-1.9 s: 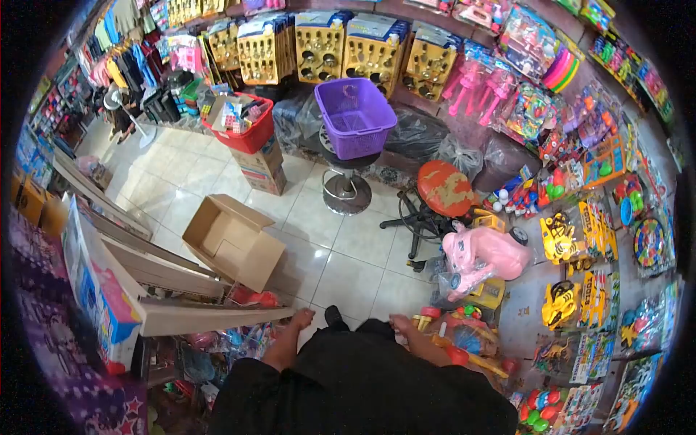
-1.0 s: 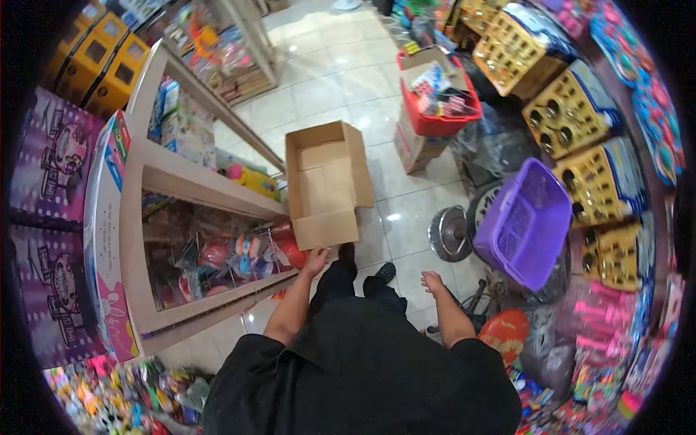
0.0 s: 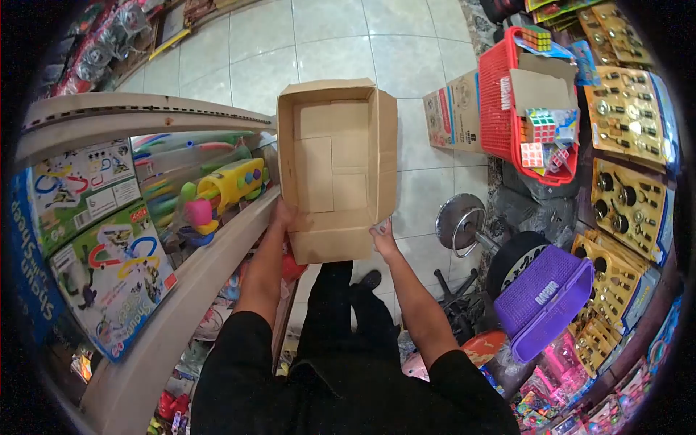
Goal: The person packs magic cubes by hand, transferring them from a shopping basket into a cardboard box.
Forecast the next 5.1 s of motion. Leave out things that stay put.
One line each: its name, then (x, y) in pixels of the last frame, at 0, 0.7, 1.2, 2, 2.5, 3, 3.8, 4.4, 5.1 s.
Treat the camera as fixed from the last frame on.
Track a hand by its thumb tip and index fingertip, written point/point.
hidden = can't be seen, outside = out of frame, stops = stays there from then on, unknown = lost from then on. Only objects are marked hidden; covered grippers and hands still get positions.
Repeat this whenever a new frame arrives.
large open cardboard box: (335, 169) (363, 174) (409, 203) (425, 296) (425, 350) (448, 376) (483, 361) (490, 357) (490, 357)
left hand: (295, 205)/(283, 196) (314, 228)/(311, 220) (367, 309)/(362, 298) (376, 317)/(361, 311) (406, 357)/(414, 348) (447, 387)/(456, 379) (494, 377)/(498, 364) (460, 360)/(457, 347) (491, 331)/(484, 324)
right hand: (369, 229)/(386, 215) (384, 249)/(411, 239) (406, 313)/(420, 301) (413, 383)/(425, 370) (406, 416)/(410, 409) (416, 429)/(423, 429) (467, 412)/(468, 412) (433, 380)/(430, 372) (489, 364)/(480, 351)

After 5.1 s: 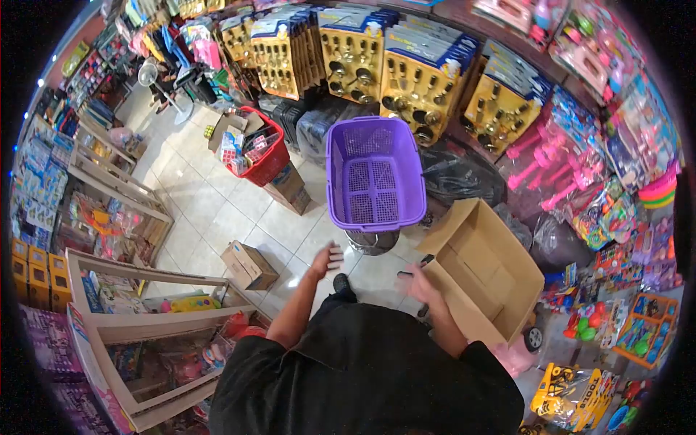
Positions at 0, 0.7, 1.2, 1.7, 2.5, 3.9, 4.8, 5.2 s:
purple plastic basket: (375, 174) (363, 187) (278, 231) (237, 271) (221, 257) (220, 243) stops
left hand: (334, 242)/(341, 247) (319, 230)/(318, 215) (262, 285)/(260, 277) (245, 321)/(239, 314) (210, 288)/(207, 289) (240, 255)/(242, 261) (198, 151)/(202, 152) (206, 130)/(208, 133)
right hand: (415, 265)/(404, 268) (403, 216)/(407, 210) (312, 226)/(314, 218) (268, 255)/(267, 249) (250, 265)/(249, 254) (277, 239)/(283, 239) (268, 145)/(272, 151) (268, 148)/(271, 152)

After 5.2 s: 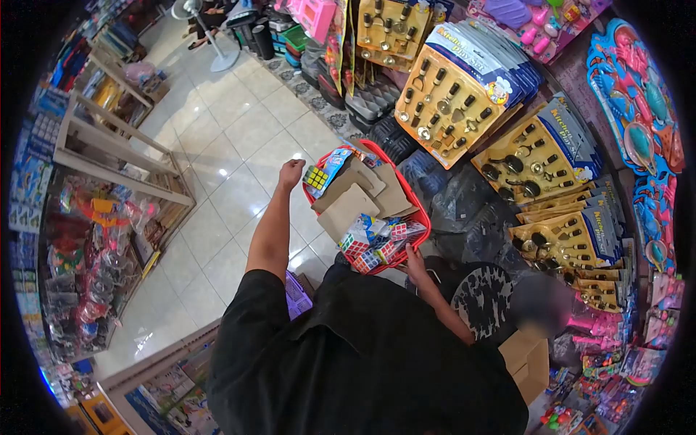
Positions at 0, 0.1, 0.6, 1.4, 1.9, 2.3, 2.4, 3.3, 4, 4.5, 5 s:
red shopping basket: (367, 207) (367, 205) (369, 207) (501, 284) (510, 309) stops
magic cube in clear case: (359, 236) (359, 236) (359, 236) (359, 236) (359, 236) (359, 236) (359, 236) (483, 299) (443, 216) (466, 238) hidden
magic cube in blue blister pack: (324, 173) (324, 173) (324, 173) (324, 173) (324, 173) (324, 173) (324, 173) (324, 173) (474, 258) (486, 289) (465, 256)
left hand: (303, 161)/(302, 163) (310, 159)/(310, 161) (326, 162)/(325, 166) (490, 231)/(489, 241) (514, 260)/(509, 272) (515, 259)/(506, 255) (521, 267)/(515, 259) (523, 350)/(535, 330) (505, 255)/(504, 248) (508, 242)/(508, 238) (507, 242)/(507, 250)
right hand: (409, 244)/(405, 242) (409, 243)/(406, 241) (416, 244)/(415, 245) (524, 330)/(519, 325) (526, 350)/(520, 346) (527, 363)/(529, 363) (523, 365)/(528, 366) (519, 358)/(538, 350) (513, 298)/(532, 287) (522, 300)/(544, 292) (528, 279)/(551, 272)

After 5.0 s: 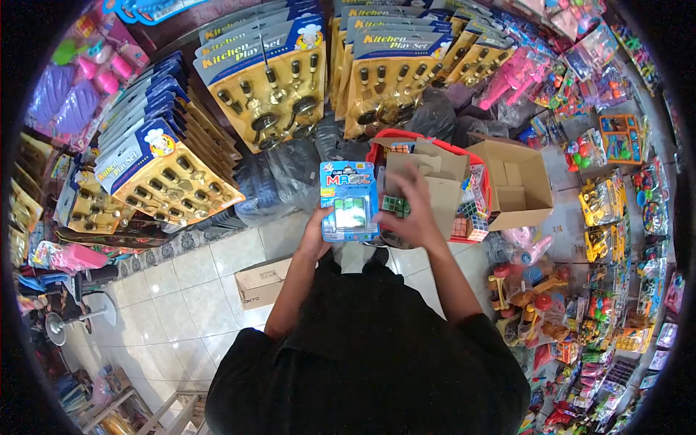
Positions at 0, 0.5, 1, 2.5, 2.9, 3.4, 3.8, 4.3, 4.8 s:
magic cube in blue blister pack: (349, 201) (329, 197) (332, 184) (538, 228) (540, 198) (518, 178) (481, 188) (493, 181) (499, 190)
magic cube in blue blister pack: (399, 146) (402, 142) (435, 139) (547, 249) (548, 217) (526, 188) (494, 193) (496, 190) (500, 194)
left hand: (328, 206)/(343, 199) (308, 207)/(323, 197) (310, 195)/(324, 183) (531, 240)/(532, 234) (536, 209)/(534, 203) (516, 182)/(508, 183) (480, 188)/(481, 193) (484, 184)/(481, 192) (493, 198)/(481, 188)
right hand: (381, 213)/(392, 174) (413, 143)/(416, 136) (457, 132)/(449, 123) (568, 262)/(576, 250) (567, 226)/(563, 217) (542, 187)/(533, 179) (512, 180)/(503, 180) (510, 179)/(501, 180) (505, 192)/(502, 188)

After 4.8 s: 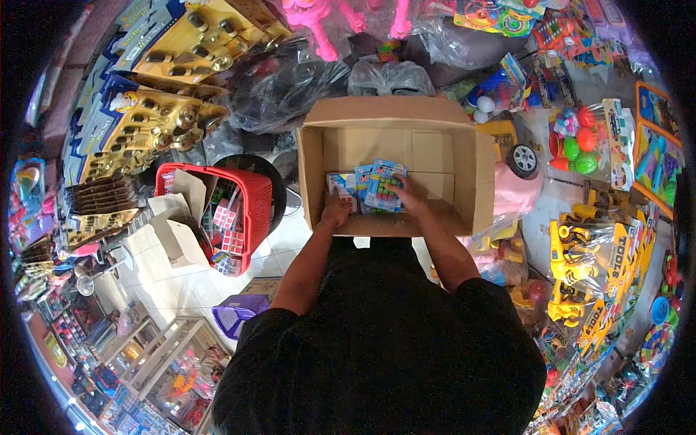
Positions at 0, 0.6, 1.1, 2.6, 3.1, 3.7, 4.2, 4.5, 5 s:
magic cube in blue blister pack: (386, 186) (410, 187) (413, 185) (400, 189) stops
left hand: (349, 198)/(334, 181) (320, 196)/(300, 180) (317, 196)/(308, 176) (323, 232)/(325, 225) (315, 272)/(312, 264) (301, 295)/(301, 282) (271, 310)/(275, 298) (238, 324)/(248, 316) (159, 252)/(163, 241)
right hand: (386, 186)/(396, 174) (407, 202)/(414, 180) (412, 204)/(417, 184) (357, 262)/(356, 252) (338, 284)/(345, 278) (304, 305)/(309, 296) (275, 314)/(276, 307) (265, 307)/(270, 299) (191, 277)/(198, 269)

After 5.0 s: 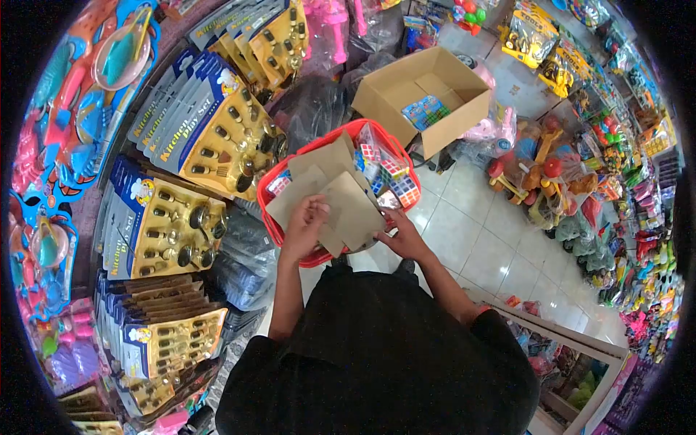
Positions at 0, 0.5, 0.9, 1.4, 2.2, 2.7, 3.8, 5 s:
magic cube in blue blister pack: (298, 198) (302, 201) (300, 189) (258, 192) (290, 190) (229, 197) (284, 191) (302, 190)
magic cube in blue blister pack: (348, 212) (345, 195) (320, 225) (325, 206) (312, 189) (252, 194) (303, 188) (325, 187)
magic cube in blue blister pack: hidden hidden hidden (301, 229) (301, 229) (301, 229) (337, 217) (352, 234)
left hand: (330, 212)/(326, 201) (336, 225)/(338, 202) (299, 207)/(300, 193) (240, 214)/(250, 200) (297, 213)/(294, 195) (234, 216)/(235, 203) (289, 211)/(290, 196) (306, 217)/(305, 198)
right hand: (379, 235)/(382, 211) (370, 223)/(373, 219) (314, 245)/(318, 225) (343, 225)/(344, 217) (343, 198)/(334, 192) (295, 232)/(300, 202) (349, 175)/(339, 180) (361, 232)/(371, 185)

